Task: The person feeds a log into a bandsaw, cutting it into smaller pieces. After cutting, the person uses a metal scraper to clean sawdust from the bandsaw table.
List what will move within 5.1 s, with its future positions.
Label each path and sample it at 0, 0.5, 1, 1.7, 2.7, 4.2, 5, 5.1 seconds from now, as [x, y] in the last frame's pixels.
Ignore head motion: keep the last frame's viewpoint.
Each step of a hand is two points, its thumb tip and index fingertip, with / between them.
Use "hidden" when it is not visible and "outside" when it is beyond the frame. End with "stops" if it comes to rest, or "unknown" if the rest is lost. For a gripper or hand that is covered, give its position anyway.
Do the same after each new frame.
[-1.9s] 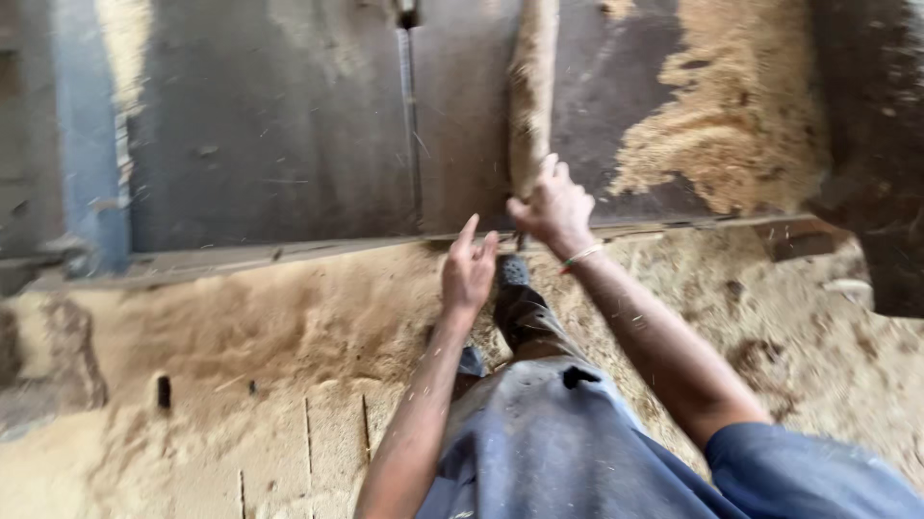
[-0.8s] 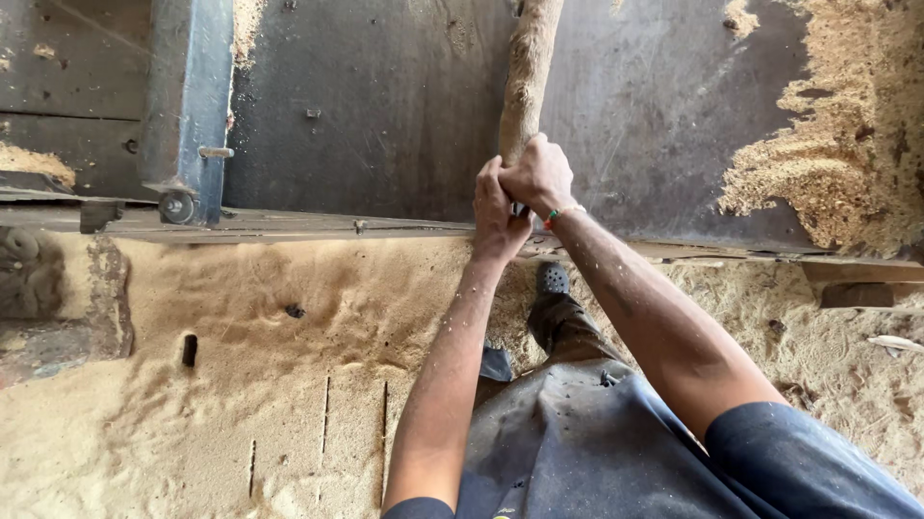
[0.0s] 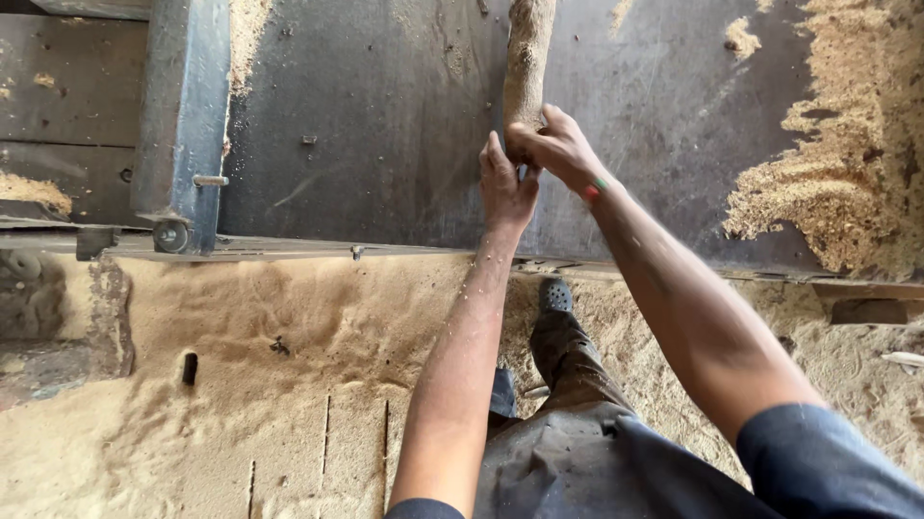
thin pale log: [527, 66] [528, 57] [534, 43] [534, 43] hidden hidden hidden hidden
thick log with branch stub: outside outside outside outside outside [722, 207] [584, 314] [593, 323]
left hand: [538, 161]/[489, 131] [530, 137]/[497, 120] [514, 106]/[462, 102] [733, 334]/[723, 337] outside/[879, 374] [742, 294]/[717, 313] [541, 490]/[563, 465] [556, 515]/[582, 480]
right hand: [515, 129]/[519, 127] [541, 128]/[531, 141] [564, 99]/[557, 139] outside outside [800, 349]/[711, 320] [706, 445]/[697, 407] [719, 416]/[718, 357]

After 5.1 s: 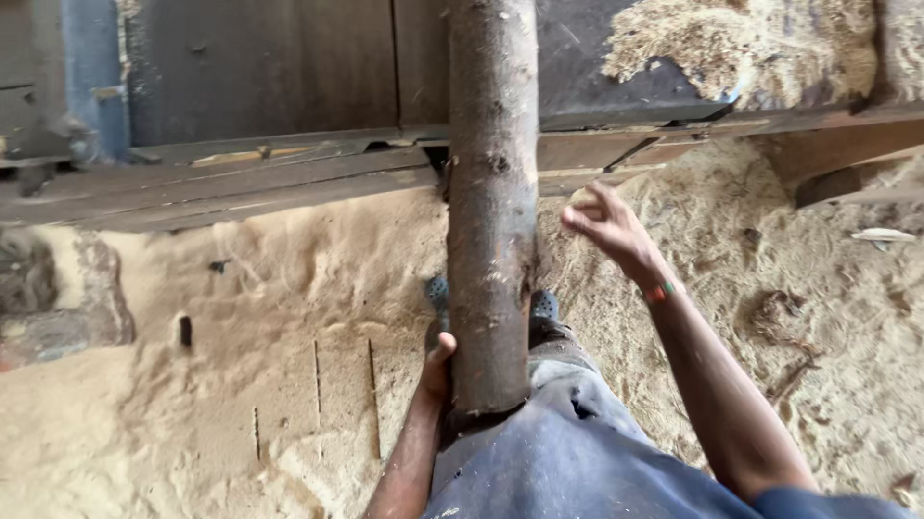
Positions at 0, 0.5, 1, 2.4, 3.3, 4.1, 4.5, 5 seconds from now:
thick log with branch stub: [492, 187] [379, 205] [298, 186] [264, 81] [266, 58] [271, 25] [266, 4] [277, 30]
left hand: [446, 341]/[486, 325] [266, 370]/[318, 354] [139, 365]/[214, 325] [128, 218]/[188, 201] [152, 174]/[203, 177] [174, 106]/[187, 111] [199, 91]/[184, 55] [242, 129]/[285, 126]
right hand: [568, 218]/[589, 184] [365, 269]/[411, 224] [286, 260]/[351, 231] [241, 123]/[312, 101] [239, 71]/[318, 71] [246, 0]/[316, 8] outside [258, 19]/[334, 41]

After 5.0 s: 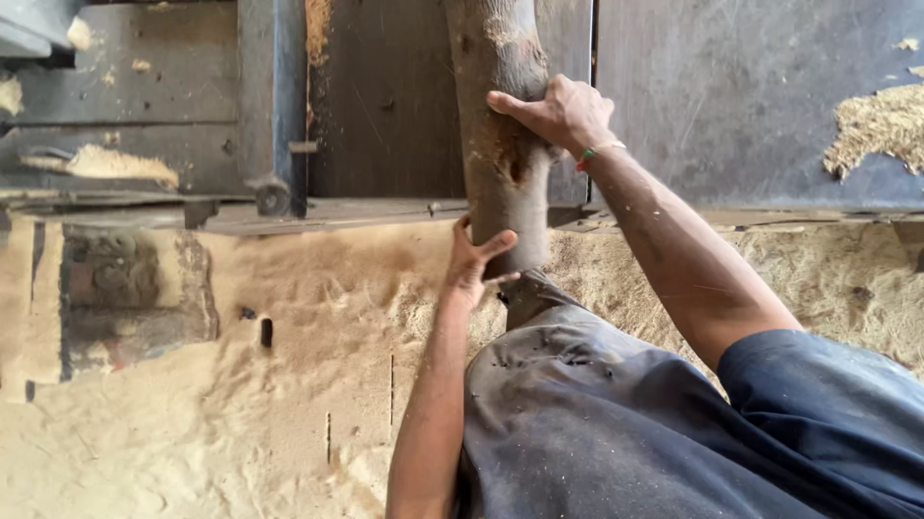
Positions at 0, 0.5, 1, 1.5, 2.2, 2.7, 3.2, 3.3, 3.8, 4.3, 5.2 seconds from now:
thick log with branch stub: [500, 108] [605, 259] [640, 188] [632, 153] [625, 111] [633, 85] [630, 103] [629, 97] [627, 58] [621, 21] outside
left hand: [509, 239]/[501, 209] [625, 444]/[571, 358] [667, 343]/[612, 277] [651, 305]/[601, 249] [637, 242]/[595, 197] [647, 184]/[611, 147] [611, 173]/[577, 154] [610, 169]/[579, 150] [607, 115]/[579, 101] [589, 57]/[571, 56] [557, 1]/outside
right hand: [496, 104]/[551, 120] [622, 287]/[651, 273] [637, 284]/[701, 238] [616, 247]/[697, 217] [613, 187]/[684, 169] [619, 131]/[693, 121] [656, 154]/[668, 132] [651, 149]/[667, 124] [643, 97]/[662, 71] [646, 33]/[666, 13] outside

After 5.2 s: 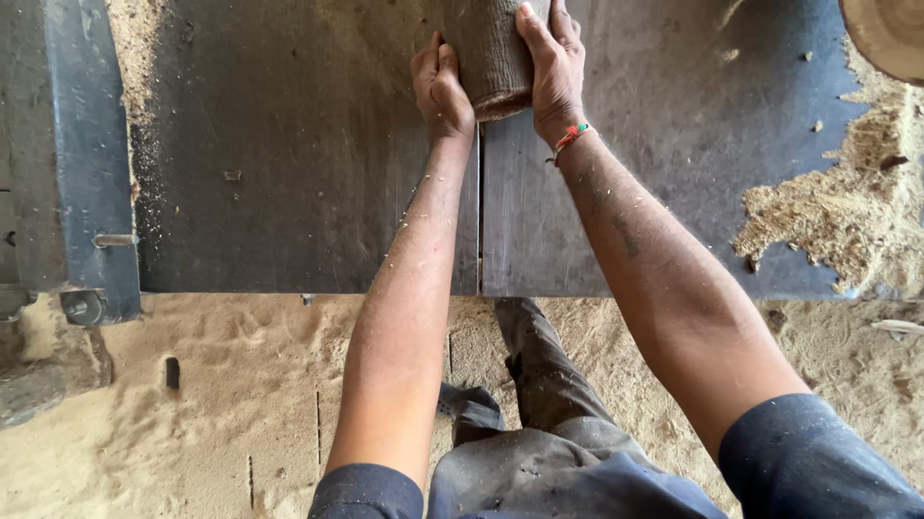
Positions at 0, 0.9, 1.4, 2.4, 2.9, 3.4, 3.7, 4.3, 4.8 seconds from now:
thick log with branch stub: [494, 46] [486, 8] [494, 97] [513, 330] [492, 255] [485, 205] [484, 221] [488, 186] [487, 133]
left hand: [441, 49]/[442, 33] outside/[425, 0] [396, 121]/[390, 112] [463, 469]/[503, 459] [445, 386]/[466, 374] [443, 307]/[447, 292] [478, 337]/[438, 309] [497, 309]/[444, 277] [499, 234]/[445, 203]

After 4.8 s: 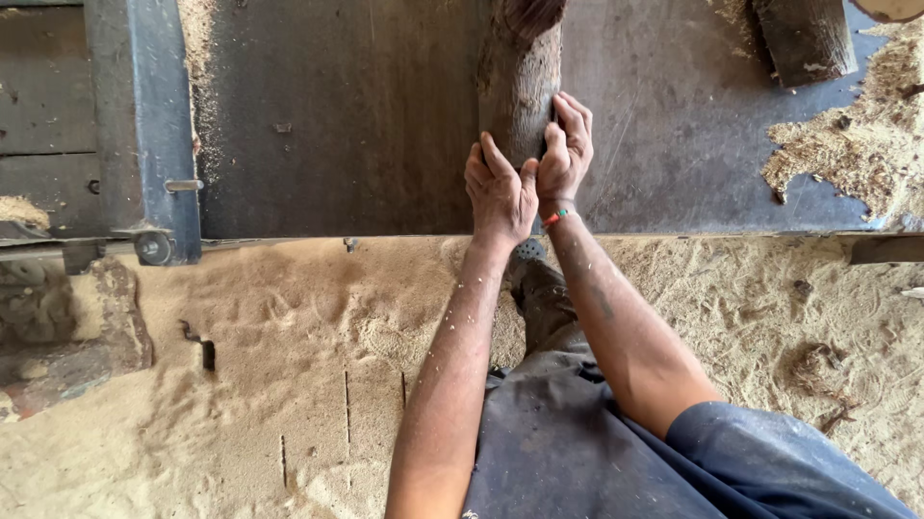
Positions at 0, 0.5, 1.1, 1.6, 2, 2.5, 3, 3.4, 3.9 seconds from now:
thick log with branch stub: [518, 69] [518, 58] [513, 42] [789, 40] stops
split log slab with bark: [804, 39] [804, 39] [804, 39] [779, 16] [676, 86] [566, 256] [530, 228] [529, 206] [530, 175]
left hand: [532, 161]/[480, 134] [532, 113]/[480, 85] [529, 83]/[469, 72] [569, 220]/[558, 205] [594, 261]/[581, 249] [597, 420]/[534, 362] [559, 343]/[496, 296] [552, 298]/[488, 257] [549, 245]/[483, 207]
right hand: [555, 128]/[555, 98] [554, 78]/[553, 50] [596, 49]/[606, 24] [750, 64]/outside [636, 172]/[703, 143] [553, 490]/[611, 425] [543, 421]/[596, 372] [551, 369]/[586, 329] [553, 301]/[581, 277]

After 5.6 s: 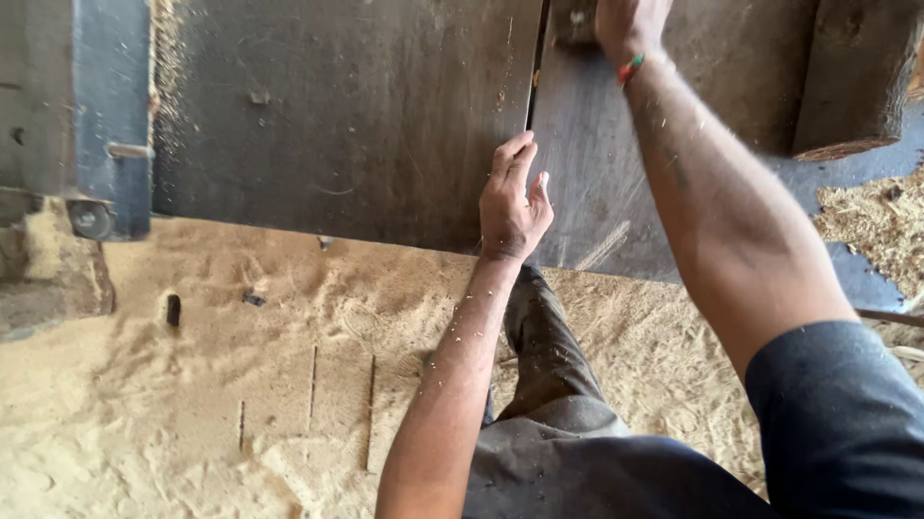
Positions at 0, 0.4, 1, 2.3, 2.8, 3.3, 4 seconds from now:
thick log with branch stub: [859, 75] [859, 75] [859, 75] [859, 75] [859, 75] [859, 75] [566, 230]
split log slab with bark: hidden [604, 47] [503, 244] [537, 106] [549, 39] [564, 26] hidden
left hand: [540, 171]/[533, 138] [542, 175]/[530, 150] [472, 352]/[438, 312] [517, 170]/[489, 155] [501, 65]/[498, 52] [513, 226]/[513, 229] [508, 432]/[506, 371]

